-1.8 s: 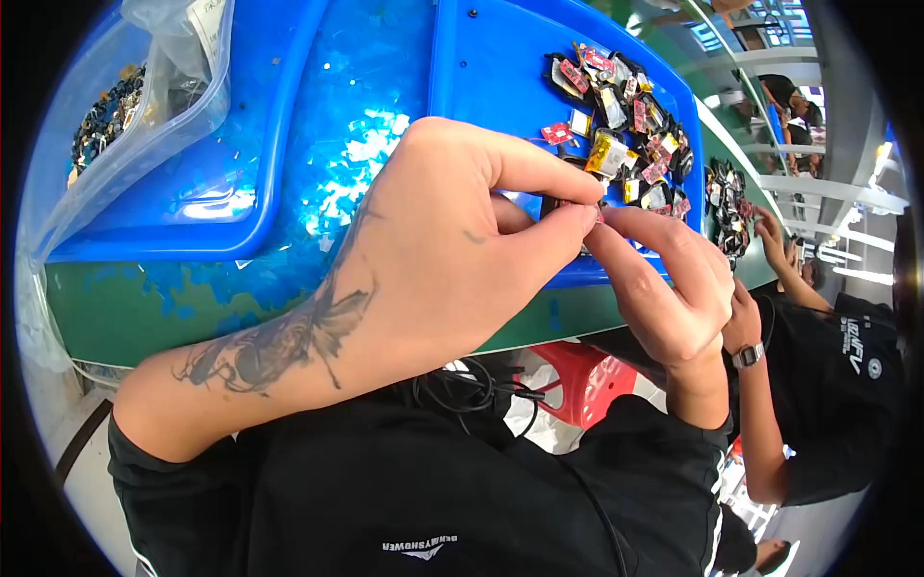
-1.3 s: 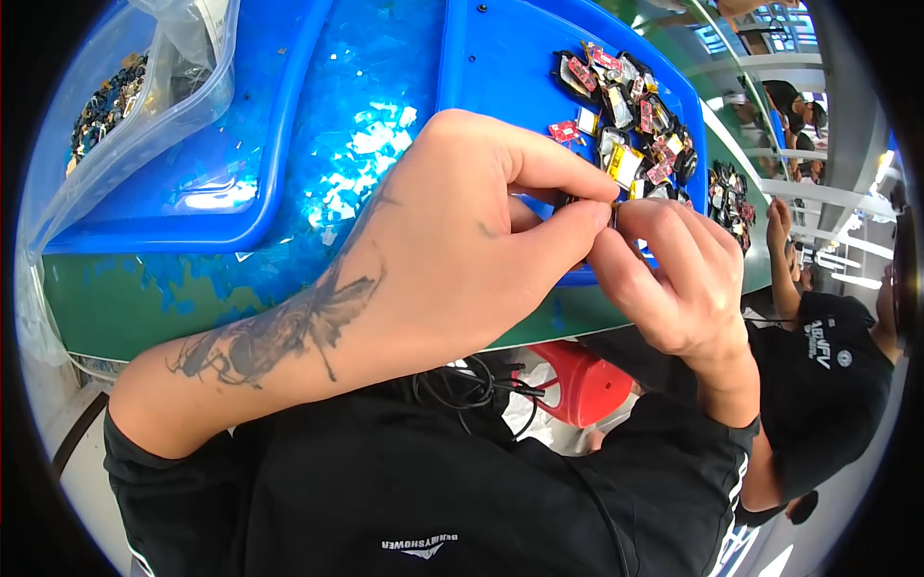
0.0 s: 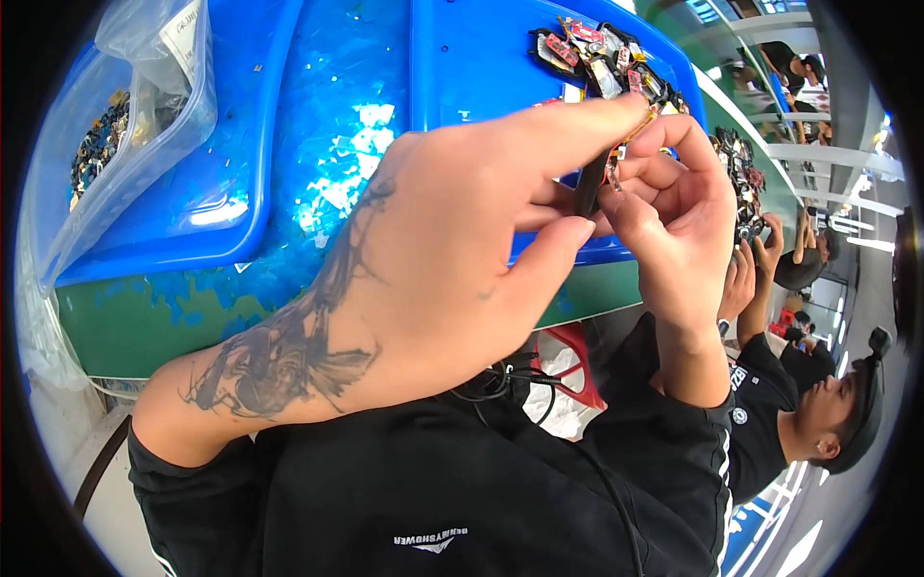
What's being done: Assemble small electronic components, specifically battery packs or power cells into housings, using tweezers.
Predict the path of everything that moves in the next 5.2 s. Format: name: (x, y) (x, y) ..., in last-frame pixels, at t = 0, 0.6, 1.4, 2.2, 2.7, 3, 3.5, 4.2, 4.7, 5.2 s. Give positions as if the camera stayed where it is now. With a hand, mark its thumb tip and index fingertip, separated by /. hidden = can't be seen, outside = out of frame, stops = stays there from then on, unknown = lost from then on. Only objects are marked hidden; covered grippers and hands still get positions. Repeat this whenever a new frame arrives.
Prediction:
black watch housing with red circuit board and battery: (596, 176) (601, 189) (589, 205) (579, 214) (562, 223) (632, 243) (624, 270) (601, 267) (586, 283) (580, 264)
left hand: (582, 223)/(647, 124) (578, 263)/(602, 108) (559, 264)/(611, 165) (532, 274)/(574, 166) (565, 313)/(506, 134) (586, 327)/(651, 149) (576, 353)/(661, 174) (561, 300)/(667, 169) (550, 313)/(658, 215) (555, 327)/(639, 235)
right hand: (615, 190)/(638, 153) (609, 223)/(629, 166) (614, 249)/(640, 176) (586, 284)/(607, 264) (594, 310)/(624, 287) (625, 294)/(662, 329) (637, 286)/(672, 333) (615, 302)/(660, 251) (600, 299)/(643, 251) (620, 277)/(644, 267)

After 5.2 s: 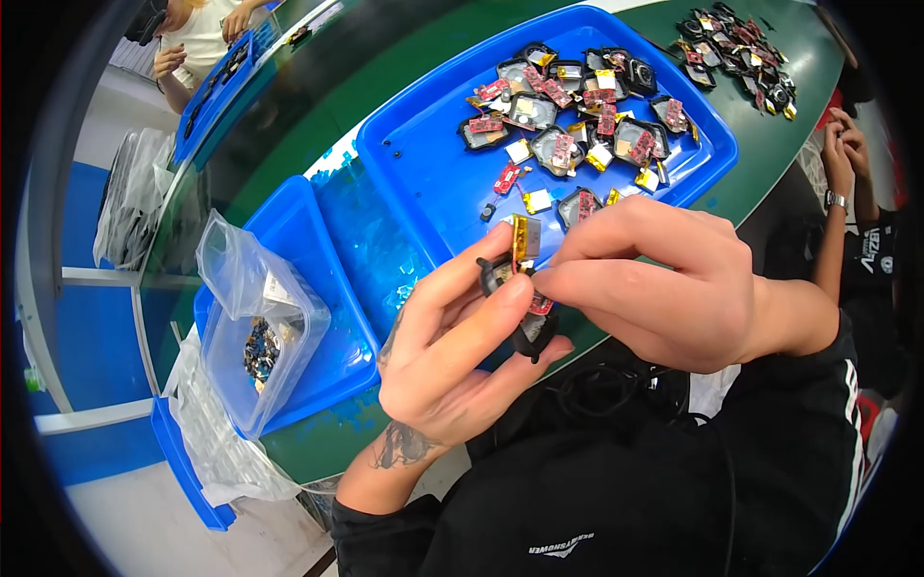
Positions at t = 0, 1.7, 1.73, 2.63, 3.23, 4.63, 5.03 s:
black watch housing with red circuit board and battery: (521, 303) (517, 289) (522, 289) (490, 259) (507, 261) (512, 261) (520, 260)
black tweezers: (658, 49) hidden hidden (694, 176) (664, 254) (659, 236) (657, 243)
left hand: (558, 343)/(521, 271) (545, 333)/(512, 276) (548, 331)/(520, 271) (528, 301)/(485, 238) (538, 299)/(499, 236) (547, 297)/(511, 245) (550, 302)/(514, 238)
right hand: (588, 281)/(565, 277) (635, 46)/(633, 40) (649, 26)/(649, 18) (745, 228)/(700, 163) (712, 239)/(651, 220) (706, 218)/(651, 210) (692, 248)/(640, 229)

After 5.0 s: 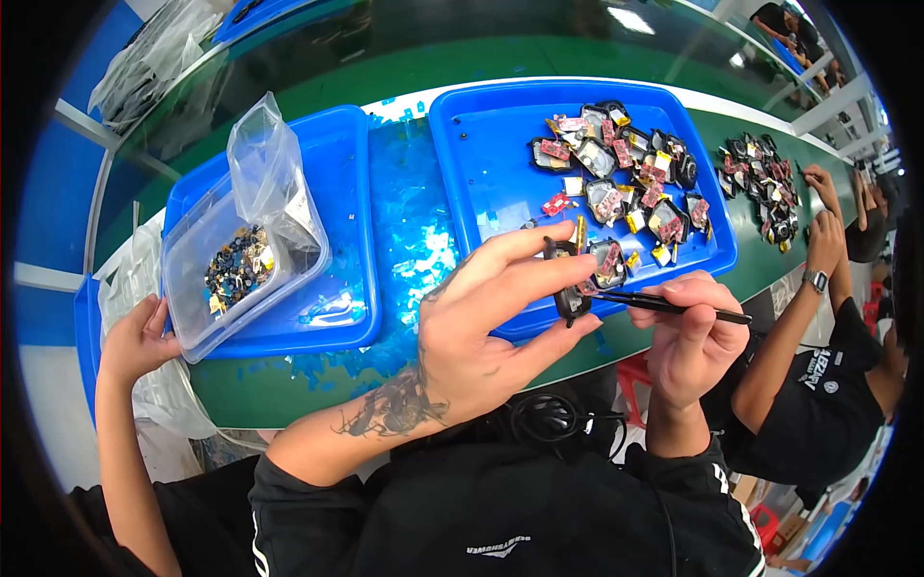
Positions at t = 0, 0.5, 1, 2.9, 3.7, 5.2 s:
black watch housing with red circuit board and battery: (569, 278) (568, 280) (567, 285) (590, 274) (530, 288) (563, 287)
black tweezers: (667, 306) (673, 308) (669, 307) (691, 291) (686, 320) (667, 309)
left hand: (573, 322)/(580, 258) (577, 319)/(590, 261) (575, 327)/(584, 265) (242, 528)/(217, 543) (387, 350)/(409, 265) (577, 329)/(555, 229)
right hand: (707, 316)/(665, 290) (704, 312)/(668, 286) (717, 301)/(676, 287) (730, 294)/(704, 277) (666, 321)/(660, 301) (643, 299)/(642, 279)

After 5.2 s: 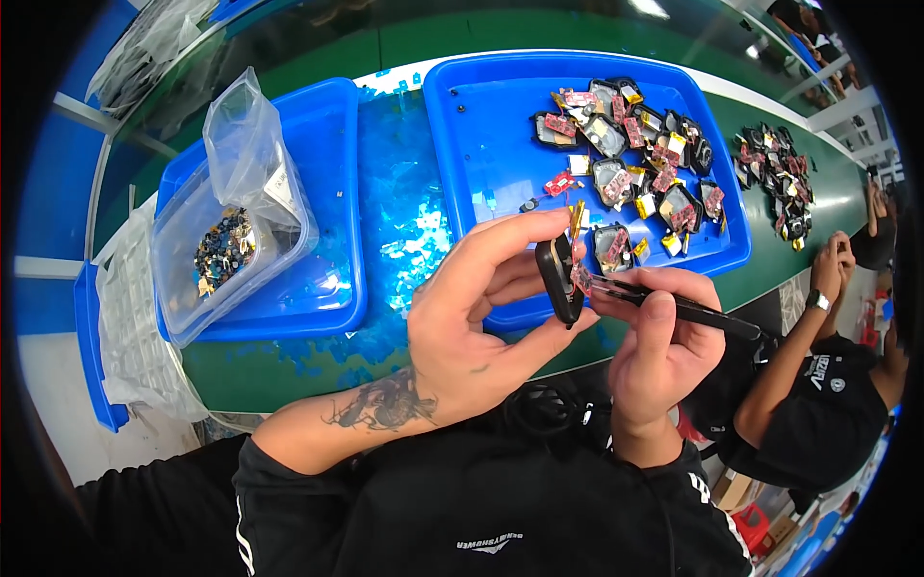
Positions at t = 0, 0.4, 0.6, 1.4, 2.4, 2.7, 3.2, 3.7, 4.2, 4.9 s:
black watch housing with red circuit board and battery: (562, 277) (579, 284) (600, 283) hidden (636, 283) (625, 269) (640, 247) (597, 246) (569, 249) (522, 137)
black tweezers: (676, 307) (674, 303) (671, 300) (666, 296) (670, 298) (676, 293) (652, 287) (650, 284) (623, 266) (643, 116)
right hand: (650, 295)/(650, 272) (640, 288)/(636, 269) (637, 286)/(633, 269) (642, 278)/(632, 259) (635, 276)/(629, 264) (666, 274)/(648, 265) (579, 288)/(588, 283) (563, 278)/(584, 278) (555, 281)/(575, 253) (559, 155)/(560, 137)

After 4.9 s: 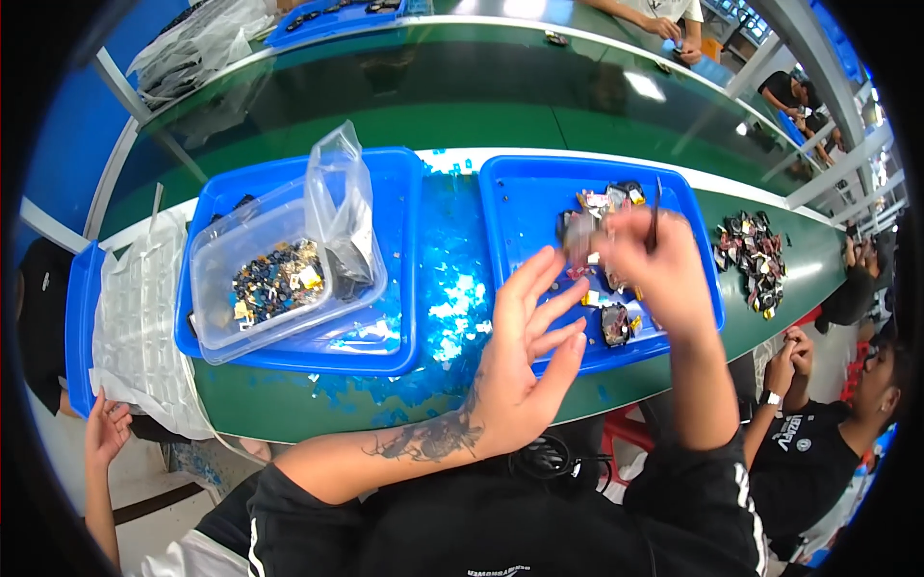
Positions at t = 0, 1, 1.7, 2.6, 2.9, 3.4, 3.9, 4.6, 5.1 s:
black watch housing with red circuit board and battery: (580, 237) (661, 128) stops
black tweezers: (654, 219) (626, 203) (703, 236) (652, 268) (632, 279) (634, 270) (653, 294) (636, 313) hidden
black watch housing with red circuit board and battery: hidden (609, 226) (641, 263) (574, 294) (556, 299) (558, 300) (550, 296) (591, 311) (548, 303)
right hand: (589, 246)/(589, 231) (615, 216)/(621, 209) (662, 246)/(660, 246) (595, 286)/(599, 277) (585, 290)/(588, 278) (586, 293)/(586, 291) (604, 302)/(606, 288) (625, 310)/(617, 295) (600, 236)/(599, 237)

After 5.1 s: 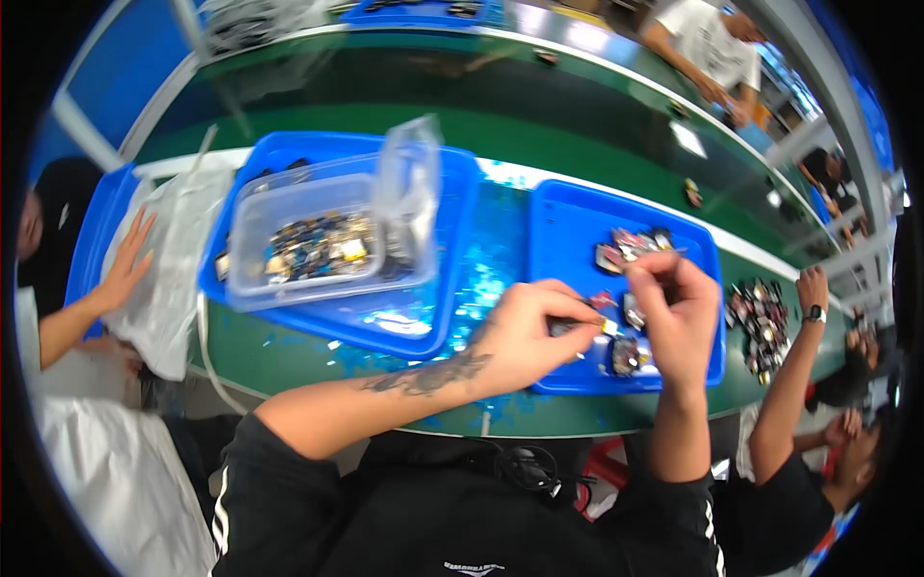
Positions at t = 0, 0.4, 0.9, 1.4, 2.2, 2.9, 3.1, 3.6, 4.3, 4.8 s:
black tweezers: hidden hidden hidden hidden (377, 194) (687, 335) (686, 346) (668, 368) (680, 355) (674, 337)
black watch housing with red circuit board and battery: (570, 325) (572, 314) hidden hidden hidden (582, 312) (586, 325) (585, 323) (591, 328) (590, 333)
left hand: (594, 333)/(601, 321) (602, 328)/(595, 326) (580, 329)/(574, 329) (562, 337)/(562, 324) (586, 324)/(575, 330) (597, 330)/(608, 315) (598, 345)/(609, 328) (596, 341)/(609, 327) (597, 359)/(612, 344) (588, 357)/(615, 348)
right hand: (631, 273)/(630, 274) (377, 179)/(388, 166) (394, 211)/(393, 202) (392, 216)/(390, 202) (410, 200)/(398, 192) (629, 327)/(626, 320) (625, 338)/(624, 325) (616, 338)/(624, 322) (621, 348)/(625, 336) (636, 349)/(627, 336)

